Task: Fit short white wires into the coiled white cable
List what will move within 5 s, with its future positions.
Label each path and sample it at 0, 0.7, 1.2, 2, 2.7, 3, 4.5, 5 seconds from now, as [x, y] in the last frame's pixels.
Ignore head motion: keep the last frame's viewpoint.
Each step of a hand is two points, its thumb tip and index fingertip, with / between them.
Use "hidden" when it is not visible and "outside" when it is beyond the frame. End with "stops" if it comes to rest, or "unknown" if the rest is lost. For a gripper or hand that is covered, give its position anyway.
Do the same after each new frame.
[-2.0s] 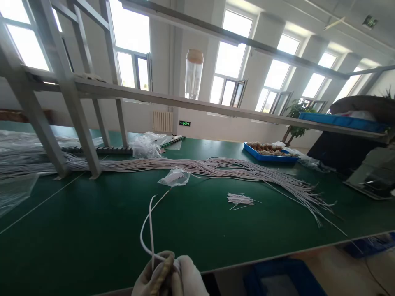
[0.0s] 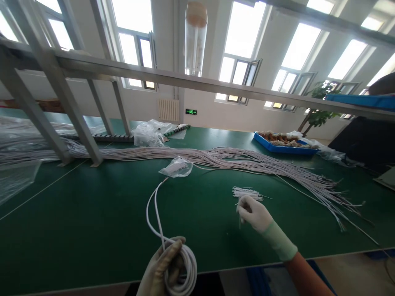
coiled white cable: hidden [179, 278] [178, 277] [172, 274] [179, 278] [180, 284] [175, 280] [175, 281]
short white wire: [239, 217] [192, 254] [178, 277] [180, 279] [184, 255] [182, 255] [184, 254] [189, 254]
right hand: [236, 212]/[236, 212] [190, 251]/[187, 252] [193, 249]/[187, 255] [184, 289]/[182, 256] [190, 251]/[188, 262] [187, 251]/[182, 258] [191, 252]/[183, 246] [194, 265]/[195, 277]

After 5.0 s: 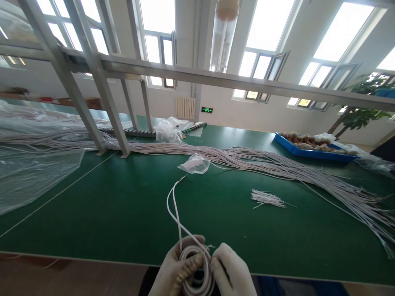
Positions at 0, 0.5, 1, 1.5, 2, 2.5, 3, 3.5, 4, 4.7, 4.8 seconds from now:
coiled white cable: [196, 271] [196, 272] [195, 273] [199, 271] [203, 271] [196, 260] [198, 264] [195, 262] [198, 263] stops
short white wire: [209, 248] [209, 251] [206, 253] [208, 256] [214, 256] [209, 241] [210, 248] [208, 244] [209, 248] [205, 247] [206, 245]
right hand: [214, 259]/[214, 272] [215, 251]/[212, 253] [208, 264]/[205, 261] [211, 251]/[213, 260] [220, 259]/[222, 270] [216, 240]/[216, 248] [214, 251]/[211, 250] [215, 241]/[212, 245] [211, 246]/[217, 254] [208, 248]/[207, 252] [208, 242]/[210, 253]

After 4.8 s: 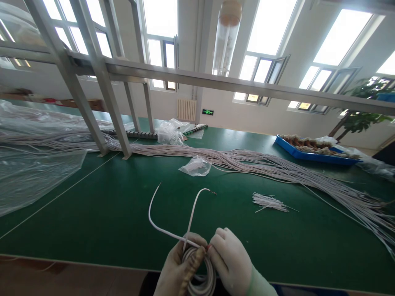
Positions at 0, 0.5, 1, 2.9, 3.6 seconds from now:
coiled white cable: [199, 271] [193, 257] [205, 248] [189, 252] [189, 250]
left hand: [204, 247]/[203, 249] [191, 234]/[194, 231] [182, 237]/[194, 233] [189, 237]/[195, 233] [192, 232]/[194, 231]
right hand: [210, 247]/[212, 259] [204, 267]/[197, 268] [208, 258]/[203, 255] [202, 249]/[198, 234] [210, 253]/[200, 233]

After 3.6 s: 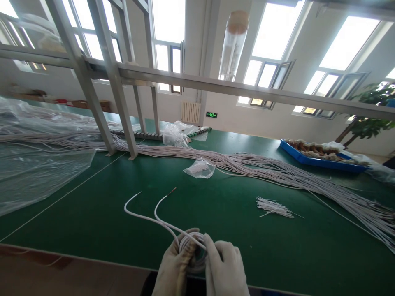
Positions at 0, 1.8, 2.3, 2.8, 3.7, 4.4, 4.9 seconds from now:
coiled white cable: [193, 252] hidden hidden [205, 263] [202, 268] [194, 261] [198, 268]
short white wire: hidden hidden hidden [235, 225] [204, 263] [205, 256] [205, 252]
right hand: [214, 256]/[204, 235] [253, 227]/[245, 221] [256, 215]/[257, 213] [243, 211]/[242, 214] [214, 242]/[211, 242] [206, 259]/[198, 256] [206, 260]/[205, 270]

